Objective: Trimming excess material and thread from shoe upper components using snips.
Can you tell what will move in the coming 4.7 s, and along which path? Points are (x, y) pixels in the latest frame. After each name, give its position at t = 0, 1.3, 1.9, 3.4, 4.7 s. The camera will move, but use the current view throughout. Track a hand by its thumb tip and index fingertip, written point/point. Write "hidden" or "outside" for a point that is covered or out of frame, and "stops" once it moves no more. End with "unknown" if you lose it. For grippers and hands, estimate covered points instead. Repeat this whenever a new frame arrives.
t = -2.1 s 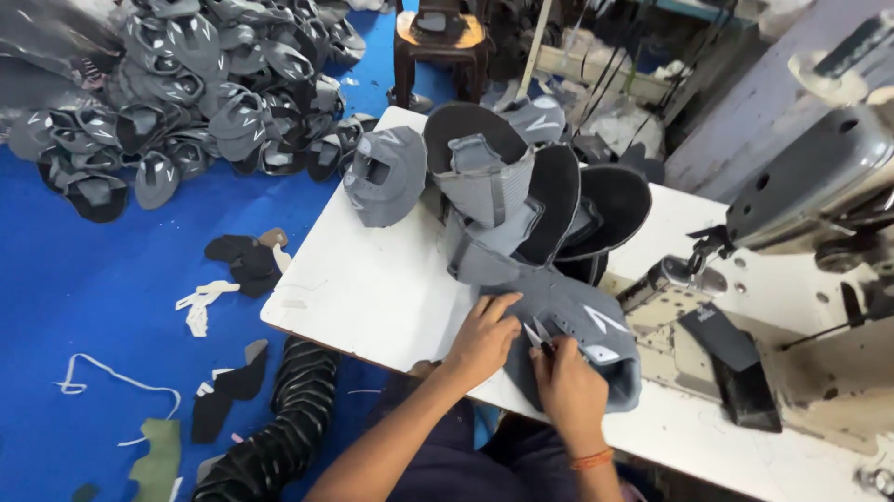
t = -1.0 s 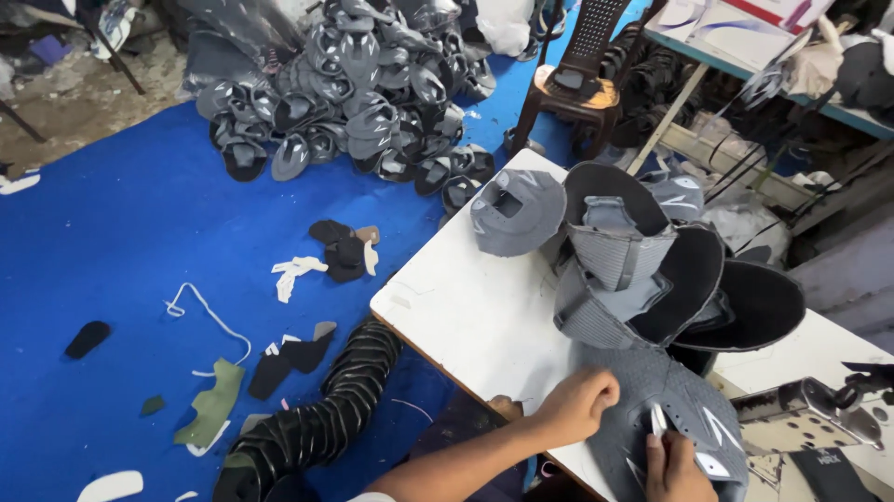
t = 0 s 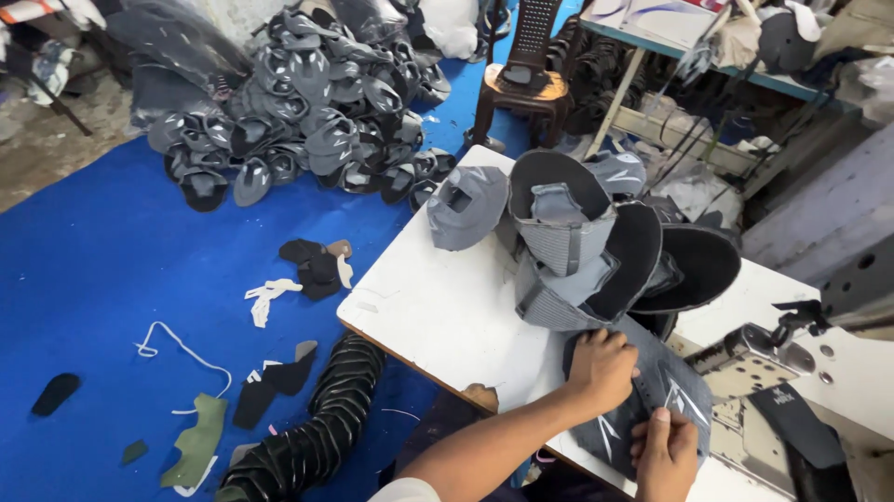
red-handled thread snips: (665, 407) (663, 409) (635, 402) (594, 403) (567, 405)
gray shoe upper: (643, 393) (644, 399) (644, 402) (549, 368) (545, 370)
left hand: (637, 370)/(629, 363) (639, 385)/(633, 372) (622, 371)/(618, 374) (539, 430)/(560, 418) (555, 372)/(552, 373)
right hand: (662, 410)/(659, 417) (650, 418)/(659, 423) (624, 409)/(649, 418) (591, 420)/(600, 416) (567, 417)/(583, 424)

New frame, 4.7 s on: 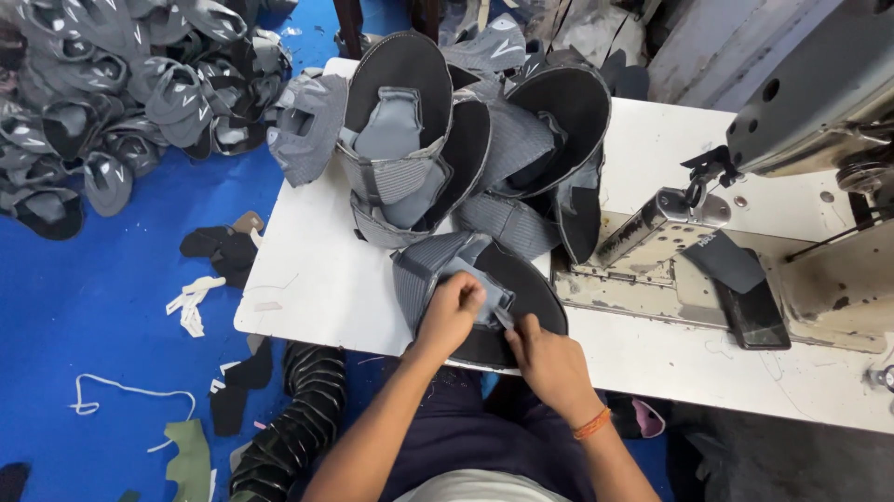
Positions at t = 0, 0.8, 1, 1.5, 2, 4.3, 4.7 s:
red-handled thread snips: (506, 322) (509, 305) (507, 307) (572, 317) hidden hidden (600, 334)
gray shoe upper: (478, 296) (478, 294) (476, 293) (475, 301) (499, 331) hidden hidden
left hand: (487, 294)/(486, 295) (499, 273)/(499, 286) (492, 277)/(493, 285) (370, 313)/(424, 275) (463, 378)/(443, 363) (421, 202)/(416, 192) (486, 241)/(491, 224)
right hand: (509, 334)/(526, 334) (509, 322)/(528, 320) (509, 317)/(525, 319) (581, 318)/(561, 318) (612, 326)/(602, 324) (590, 320)/(586, 317) (582, 335)/(574, 333)

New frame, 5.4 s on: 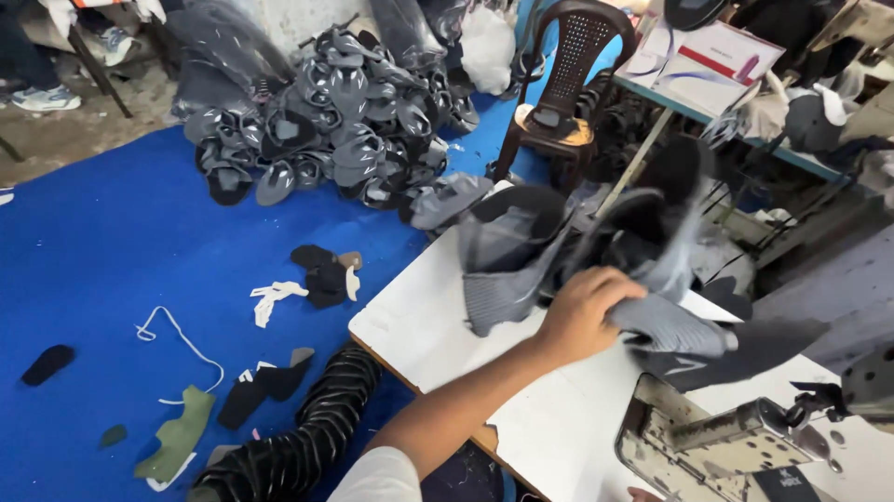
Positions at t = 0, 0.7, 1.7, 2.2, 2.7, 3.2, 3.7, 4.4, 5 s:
gray shoe upper: (450, 202) hidden (386, 292) hidden hidden hidden (360, 433) (385, 440) (503, 335)
gray shoe upper: (510, 230) hidden (448, 316) (386, 328) (472, 263) (469, 345) (587, 329) stops
gray shoe upper: (503, 293) hidden (561, 383) (474, 328) (566, 234) (556, 343) (627, 379) stops
gray shoe upper: hidden hidden (528, 313) (563, 324) (642, 227) (558, 285) (596, 305) (609, 301) (643, 325)
gray shoe upper: (654, 223) (607, 262) (623, 253) (623, 253) hidden hidden hidden hidden hidden
gray shoe upper: (733, 356) (700, 304) (700, 304) (700, 304) hidden hidden hidden hidden hidden
left hand: (611, 318)/(641, 292) (525, 239)/(501, 205) (505, 385)/(504, 369) (401, 323)/(381, 321) (527, 224)/(502, 219) (524, 302)/(508, 299) (352, 349)/(343, 342) (360, 410)/(347, 423) (482, 322)/(461, 330)

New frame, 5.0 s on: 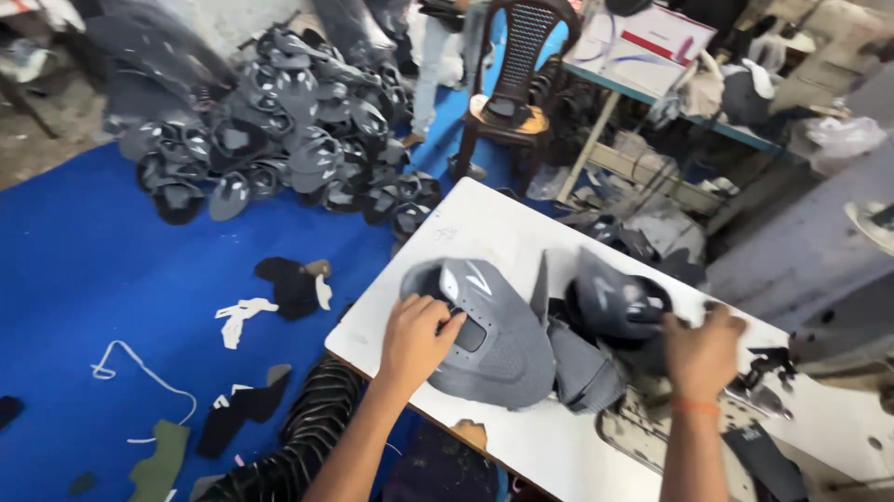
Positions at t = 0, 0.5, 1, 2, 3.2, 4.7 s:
red-handled thread snips: hidden (564, 386) (531, 414) (517, 410) (506, 405) hidden
gray shoe upper: (482, 332) (477, 369) (496, 362) (502, 360) (497, 363) (469, 355)
gray shoe upper: (619, 300) (642, 274) stops
left hand: (459, 319)/(439, 330) (477, 391)/(460, 383) (503, 399)/(495, 388) (508, 404)/(503, 393) (531, 355)/(529, 343) (517, 365)/(511, 364)
right hand: (672, 315)/(713, 314) (543, 379)/(562, 368) (533, 420)/(542, 409) (508, 422)/(527, 404) (503, 418)/(521, 414) (502, 388)/(515, 389)

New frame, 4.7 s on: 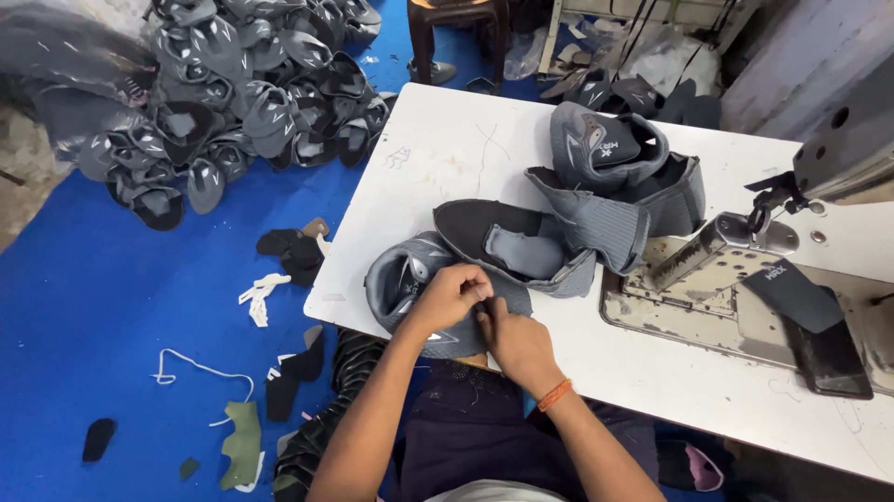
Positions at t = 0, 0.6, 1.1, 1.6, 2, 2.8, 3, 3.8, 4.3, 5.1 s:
red-handled thread snips: hidden hidden (485, 298) (477, 310) (474, 314) (450, 310) (443, 307) (427, 300) (429, 293) (430, 293)
gray shoe upper: (440, 294) (435, 291) (432, 286) (397, 292) (393, 293) (405, 312) stops
left hand: (490, 290)/(485, 290) (483, 283)/(482, 283) (449, 304)/(440, 306) (279, 298)/(281, 302) (328, 304)/(312, 295) (383, 303)/(343, 260) (381, 300)/(365, 257) (397, 294)/(399, 292) (412, 294)/(404, 294) (414, 305)/(406, 300)
right hand: (481, 318)/(497, 313) (475, 313)/(490, 304) (484, 310)/(500, 302) (476, 323)/(493, 310) (475, 327)/(493, 314) (455, 328)/(468, 308) (450, 325)/(461, 307) (435, 314)/(446, 300) (447, 307)/(448, 297) (444, 303)/(451, 296)

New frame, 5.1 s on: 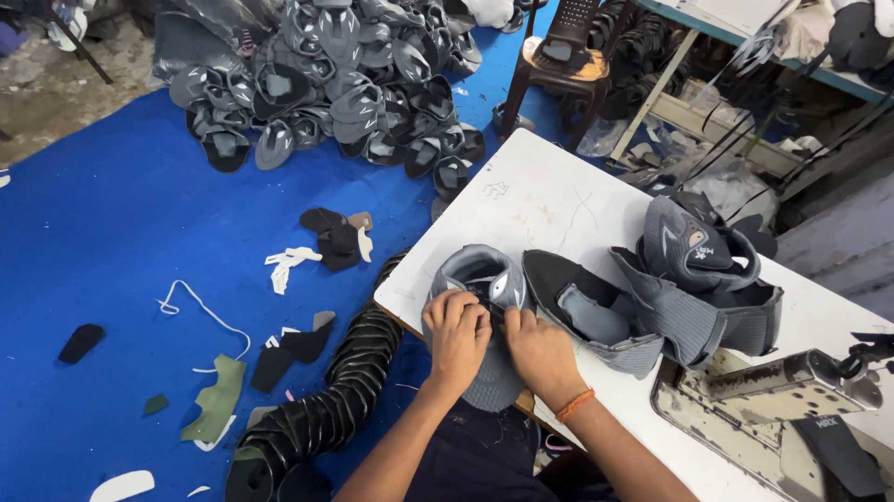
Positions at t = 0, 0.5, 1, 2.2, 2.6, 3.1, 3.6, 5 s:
red-handled thread snips: (500, 315) (508, 308) (500, 305) (536, 317) (593, 322) (635, 324) (657, 452) (617, 433)
gray shoe upper: (479, 325) (482, 320) (481, 318) (478, 318) (476, 310) (470, 302) (639, 397) (636, 410)
left hand: (487, 320)/(483, 313) (483, 317)/(480, 311) (483, 335)/(484, 321) (477, 334)/(476, 319) (453, 338)/(408, 321) (489, 353)/(483, 351) (598, 459)/(607, 448) (620, 398)/(616, 394)
right hand: (510, 329)/(519, 325) (510, 321)/(525, 318) (502, 318)/(519, 314) (521, 323)/(544, 315) (592, 332)/(607, 324) (629, 319)/(633, 319) (653, 434)/(647, 426) (618, 453)/(641, 462)

